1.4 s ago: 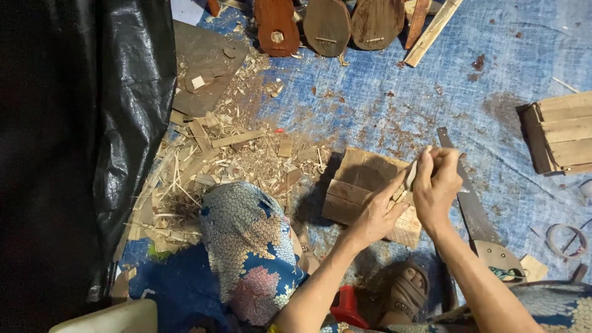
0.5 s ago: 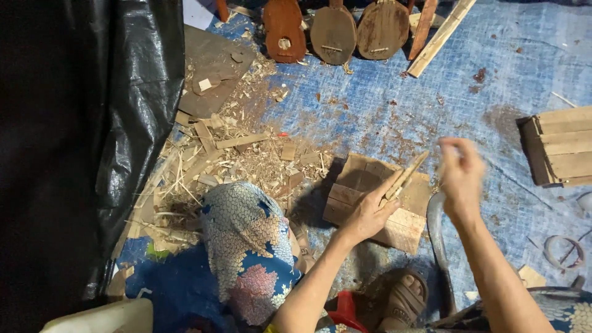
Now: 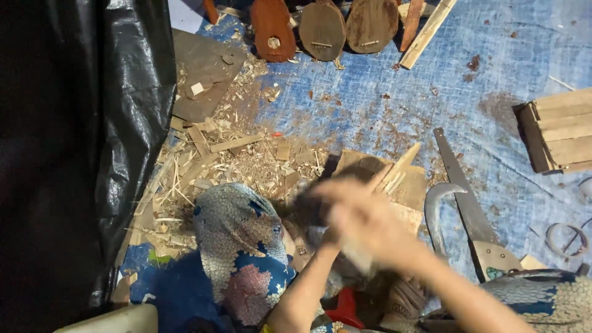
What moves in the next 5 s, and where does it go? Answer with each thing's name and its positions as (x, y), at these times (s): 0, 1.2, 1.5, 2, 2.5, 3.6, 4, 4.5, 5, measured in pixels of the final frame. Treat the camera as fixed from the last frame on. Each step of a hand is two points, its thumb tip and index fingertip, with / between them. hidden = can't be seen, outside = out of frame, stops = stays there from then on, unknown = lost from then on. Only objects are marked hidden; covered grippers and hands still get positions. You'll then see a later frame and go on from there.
thin oval wooden board: (395, 172) (399, 186) (403, 185) (399, 189) (402, 183) (394, 183) (395, 185) (410, 183) (399, 190)
small piece of sandpaper: (356, 256) (434, 167) (429, 167) (407, 184) (426, 175) (423, 168) (418, 174) (442, 166) (428, 175)
left hand: (386, 204)/(385, 187) (398, 209)/(402, 170) (398, 211)/(403, 175) (397, 208)/(409, 189) (400, 206)/(404, 173) (392, 206)/(393, 171) (397, 206)/(398, 170) (405, 208)/(410, 178) (399, 206)/(402, 174)
right hand: (336, 210)/(311, 193) (456, 142)/(465, 132) (446, 133)/(452, 124) (416, 146)/(420, 149) (435, 131)/(442, 133) (439, 130)/(440, 128) (430, 134)/(429, 133) (461, 124)/(459, 130) (449, 133)/(446, 136)

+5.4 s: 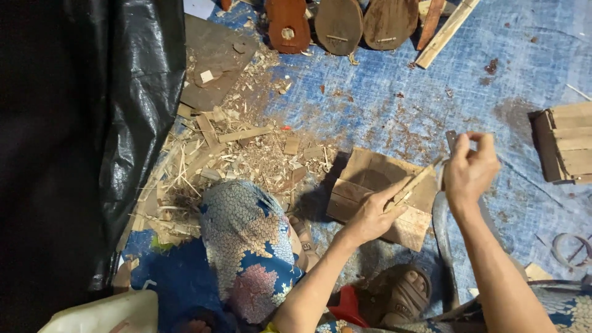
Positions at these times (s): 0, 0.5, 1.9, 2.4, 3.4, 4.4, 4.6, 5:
small piece of sandpaper: (441, 175) (424, 176) (441, 175) (428, 173) (439, 172) (445, 168) (412, 190) (421, 191)
left hand: (404, 209)/(409, 175) (404, 211)/(412, 178) (410, 207)/(415, 177) (404, 204)/(411, 164) (406, 208)/(412, 175) (409, 213)/(420, 178) (406, 211)/(416, 202) (413, 213)/(418, 207)
right hand: (464, 135)/(461, 138) (442, 133)/(443, 133) (457, 133)/(454, 140) (444, 135)/(445, 136) (456, 130)/(456, 134) (448, 137)/(464, 129) (415, 155)/(425, 147) (427, 158)/(436, 149)

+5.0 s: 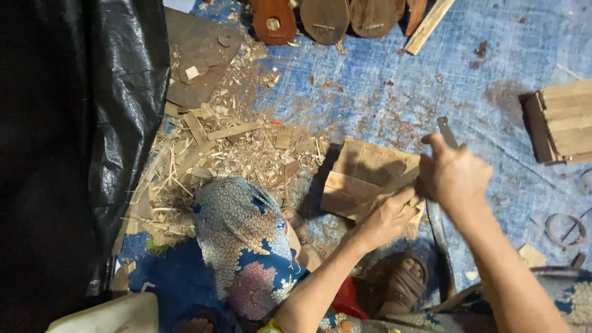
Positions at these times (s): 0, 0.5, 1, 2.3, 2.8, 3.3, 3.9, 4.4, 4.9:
thin oval wooden board: (403, 187) (413, 185) (407, 180) (414, 184) (408, 193) (421, 190) (417, 194) (400, 189) (411, 185)
small piece of sandpaper: (420, 186) (455, 169) (428, 162) (448, 155) (418, 184) (457, 172) (442, 173) (416, 179) (427, 180)
left hand: (413, 210)/(417, 203) (415, 215)/(427, 184) (405, 202)/(407, 172) (398, 201)/(411, 171) (406, 213)/(424, 183) (410, 215)/(427, 182) (407, 215)/(428, 181) (409, 209)/(402, 175) (406, 204)/(412, 178)
right hand: (426, 153)/(435, 143) (462, 148)/(466, 133) (454, 121)/(451, 112) (461, 117)/(463, 121) (414, 155)/(420, 144) (455, 147)/(463, 137) (447, 136)/(451, 135) (431, 129)/(422, 139) (449, 124)/(434, 138)

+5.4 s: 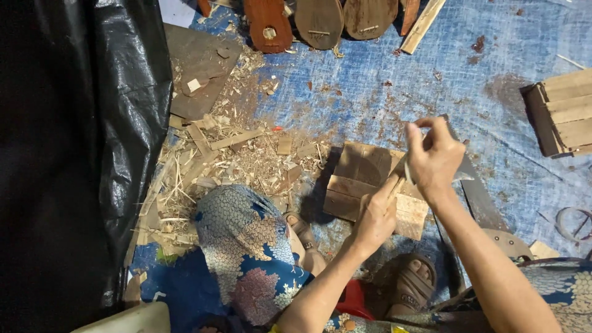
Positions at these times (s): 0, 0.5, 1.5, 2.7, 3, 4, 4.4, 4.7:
thin oval wooden board: (396, 181) (393, 179) (408, 175) (396, 176) (406, 171) (402, 172) stops
small piece of sandpaper: (409, 171) (402, 169) (435, 158) (406, 170) (427, 157) (419, 167) (428, 159) (416, 167)
right hand: (409, 123)/(413, 125) (409, 121)/(416, 120) (438, 118)/(441, 119) (409, 134)/(417, 137) (439, 126)/(437, 125) (432, 132)/(427, 125) (440, 129)/(438, 121) (435, 128)/(429, 125)

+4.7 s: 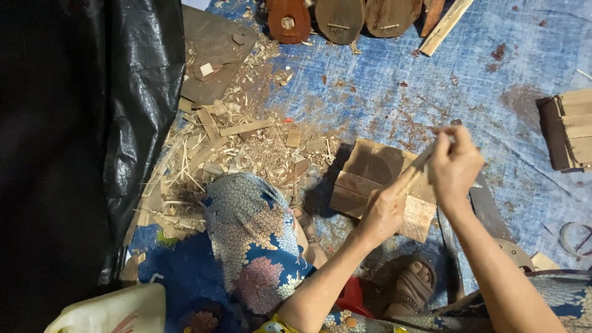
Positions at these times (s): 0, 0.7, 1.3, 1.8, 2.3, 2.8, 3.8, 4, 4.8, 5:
small piece of sandpaper: (428, 169) (444, 161) (455, 150) (451, 156) (433, 170) (425, 176) (452, 162) (434, 167) (434, 161) (443, 155)
left hand: (406, 198)/(416, 167) (406, 200)/(419, 169) (407, 202)/(423, 170) (404, 202)/(419, 171) (405, 199)/(417, 169) (402, 198)/(410, 175) (404, 208)/(426, 177) (403, 198)/(416, 172) (399, 194)/(412, 171) (399, 199)/(407, 171)
right hand: (451, 131)/(445, 127) (460, 125)/(453, 121) (469, 129)/(469, 121) (462, 127)/(462, 121) (452, 129)/(448, 127) (441, 138)/(440, 133) (458, 145)/(454, 138) (444, 132)/(437, 129) (441, 120)/(436, 129) (449, 120)/(450, 126)

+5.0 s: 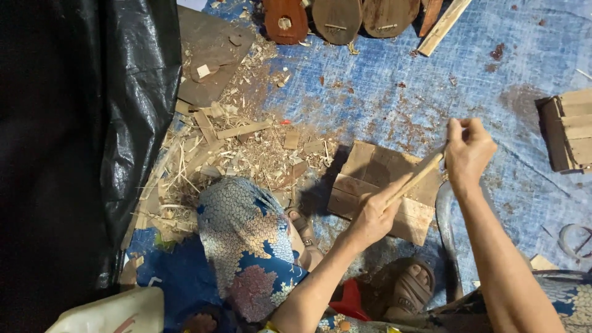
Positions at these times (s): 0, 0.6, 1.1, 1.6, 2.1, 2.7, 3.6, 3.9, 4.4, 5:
thin oval wooden board: (413, 179) (417, 178) (418, 180) (421, 180) (425, 182) (425, 184) (423, 183) (423, 181) (421, 182) (420, 203)
small piece of sandpaper: (445, 157) (451, 153) (457, 149) (460, 150) (466, 151) (466, 153) (464, 152) (463, 152) (462, 153) (458, 172)
left hand: (400, 201)/(408, 173) (398, 204)/(407, 176) (396, 207)/(407, 182) (399, 208)/(408, 181) (404, 209)/(415, 185) (402, 209)/(414, 186) (402, 210)/(414, 185) (401, 209)/(412, 184) (400, 208)/(411, 185) (394, 225)/(408, 203)
right hand: (451, 123)/(452, 128) (454, 126)/(451, 131) (454, 132)/(454, 133) (460, 130)/(462, 136) (465, 135)/(467, 139) (471, 137)/(472, 141) (468, 137)/(469, 140) (465, 138)/(466, 138) (464, 137)/(464, 142) (462, 157)/(464, 162)

